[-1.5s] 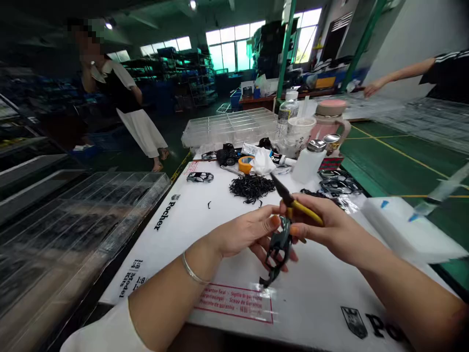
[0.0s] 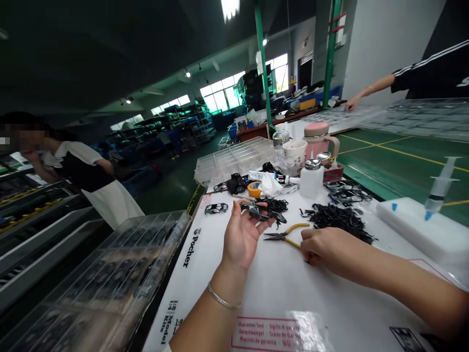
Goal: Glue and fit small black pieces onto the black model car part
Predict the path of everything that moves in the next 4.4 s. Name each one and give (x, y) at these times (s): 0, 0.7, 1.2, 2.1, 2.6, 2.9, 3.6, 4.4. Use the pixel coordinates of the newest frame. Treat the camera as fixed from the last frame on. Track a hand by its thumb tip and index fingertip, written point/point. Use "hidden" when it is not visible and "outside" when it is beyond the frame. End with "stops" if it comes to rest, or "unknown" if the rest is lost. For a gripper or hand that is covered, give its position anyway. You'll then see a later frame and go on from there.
black model car body shell: (258, 211) (288, 218) (292, 220) (296, 224) (295, 223) (293, 222) (289, 226) (288, 225)
small black curved trim piece: (306, 245) (302, 225) (300, 225) hidden hidden hidden hidden hidden
left hand: (239, 202)/(248, 205) (277, 218)/(279, 210) (287, 222)/(285, 212) (284, 219)/(287, 214) (285, 219)/(282, 208) (284, 217)/(280, 210) (286, 220)/(285, 215) (286, 220)/(283, 212)
right hand: (319, 255)/(314, 264) (312, 224)/(306, 229) (309, 225)/(304, 228) (304, 234)/(295, 213) (304, 230)/(298, 208) (307, 229)/(305, 211) (306, 232)/(305, 238) (306, 231)/(301, 235)

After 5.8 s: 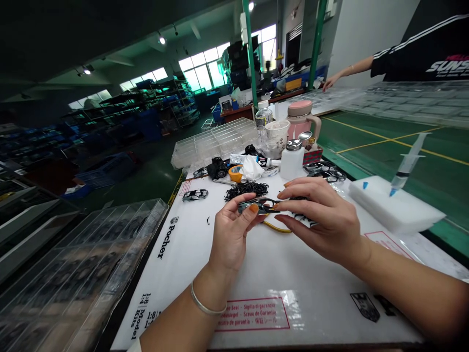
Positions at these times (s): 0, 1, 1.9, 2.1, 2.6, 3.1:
left hand: (258, 203)/(255, 194) (260, 204)/(256, 196) (267, 209)/(258, 195) (261, 207)/(254, 193) (257, 203)/(250, 191) (258, 204)/(257, 192)
right hand: (282, 212)/(276, 210) (281, 217)/(274, 217) (275, 212)/(271, 191) (286, 211)/(275, 189) (290, 191)/(280, 181) (283, 200)/(275, 195)

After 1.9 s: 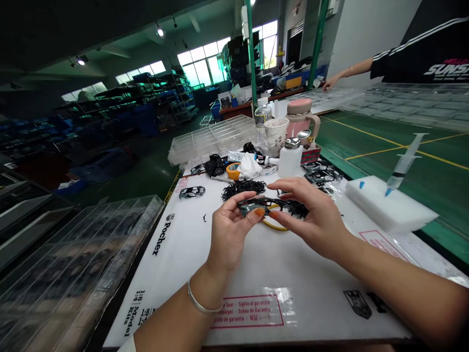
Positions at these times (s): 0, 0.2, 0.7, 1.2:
left hand: (264, 207)/(256, 193) (258, 204)/(251, 190) (254, 201)/(248, 188) (255, 201)/(255, 189)
right hand: (273, 210)/(269, 189) (283, 209)/(273, 187) (288, 189)/(279, 179) (281, 198)/(273, 193)

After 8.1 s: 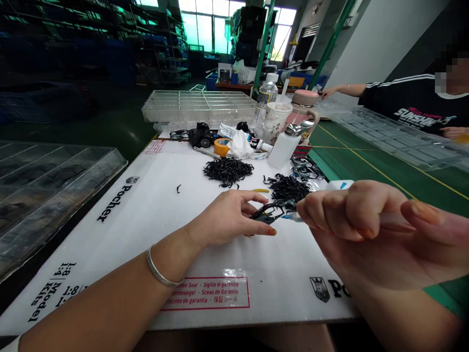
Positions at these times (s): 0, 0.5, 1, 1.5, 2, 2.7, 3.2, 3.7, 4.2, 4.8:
black model car body shell: (271, 210) (271, 210) (272, 210) (268, 210) (289, 229) (309, 239) (310, 239) (309, 237) stops
glue syringe with blue tip: (359, 219) (359, 219) (358, 219) (391, 175) (396, 186) (405, 192) (392, 195) (389, 194) (392, 195) (393, 196)
left hand: (281, 235)/(271, 203) (281, 235)/(271, 203) (281, 235)/(271, 203) (271, 233)/(268, 193) (275, 232)/(305, 198) (282, 229)/(324, 214) (286, 232)/(322, 214) (285, 231)/(321, 213) (284, 231)/(320, 212) (280, 228)/(318, 211)
right hand: (431, 209)/(382, 240) (431, 205)/(383, 240) (428, 204)/(385, 238) outside/(434, 153) outside/(419, 160) (422, 150)/(397, 170) (414, 157)/(392, 178) (417, 158)/(391, 178) (426, 157)/(398, 179) (429, 153)/(403, 180)

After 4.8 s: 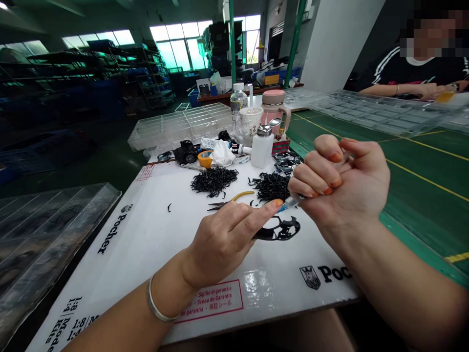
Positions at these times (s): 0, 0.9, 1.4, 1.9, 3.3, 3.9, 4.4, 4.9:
black model car body shell: (276, 229) (271, 224) (252, 205) (197, 164) (220, 187) (227, 194) stops
glue syringe with blue tip: (317, 183) (354, 168) (412, 142) (351, 148) (343, 155) stops
left hand: (256, 227)/(276, 205) (253, 224)/(274, 202) (248, 216)/(231, 167) (206, 183)/(185, 157) (229, 199)/(209, 169) (236, 203)/(217, 173) (237, 209)/(218, 173) (233, 203)/(214, 171)
right hand: (342, 139)/(341, 163) (395, 109)/(387, 152) (414, 101)/(425, 124) (335, 131)/(362, 112) (248, 186)/(246, 183) (237, 194)/(237, 195) (239, 197)/(235, 202) (237, 198)/(228, 200)

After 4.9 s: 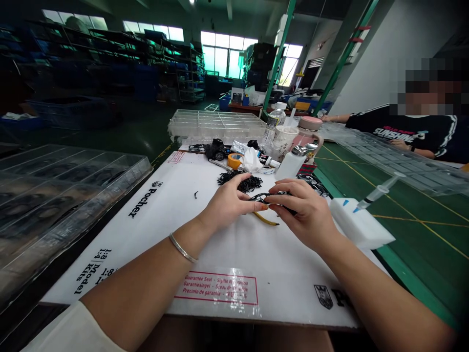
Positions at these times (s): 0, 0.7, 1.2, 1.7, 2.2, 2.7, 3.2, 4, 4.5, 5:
black model car body shell: (262, 199) (266, 195) (270, 198) (237, 166) (236, 165) (240, 168) (254, 189) (239, 175) (244, 180) (251, 188)
small black curved trim piece: hidden hidden hidden hidden hidden (257, 187) hidden hidden hidden (274, 195)
left hand: (270, 206)/(250, 174) (272, 204)/(254, 169) (272, 208)/(257, 174) (242, 175)/(225, 156) (238, 176)/(220, 155) (244, 181)/(227, 156) (251, 200)/(250, 156) (236, 187)/(232, 138) (240, 190)/(240, 143) (241, 187)/(253, 156)
right hand: (275, 203)/(266, 202) (281, 200)/(273, 195) (288, 198)/(276, 201) (286, 190)/(290, 167) (255, 196)/(248, 201) (267, 189)/(257, 191) (283, 185)/(276, 183) (275, 222)/(273, 226) (265, 216)/(262, 220) (274, 186)/(277, 184)

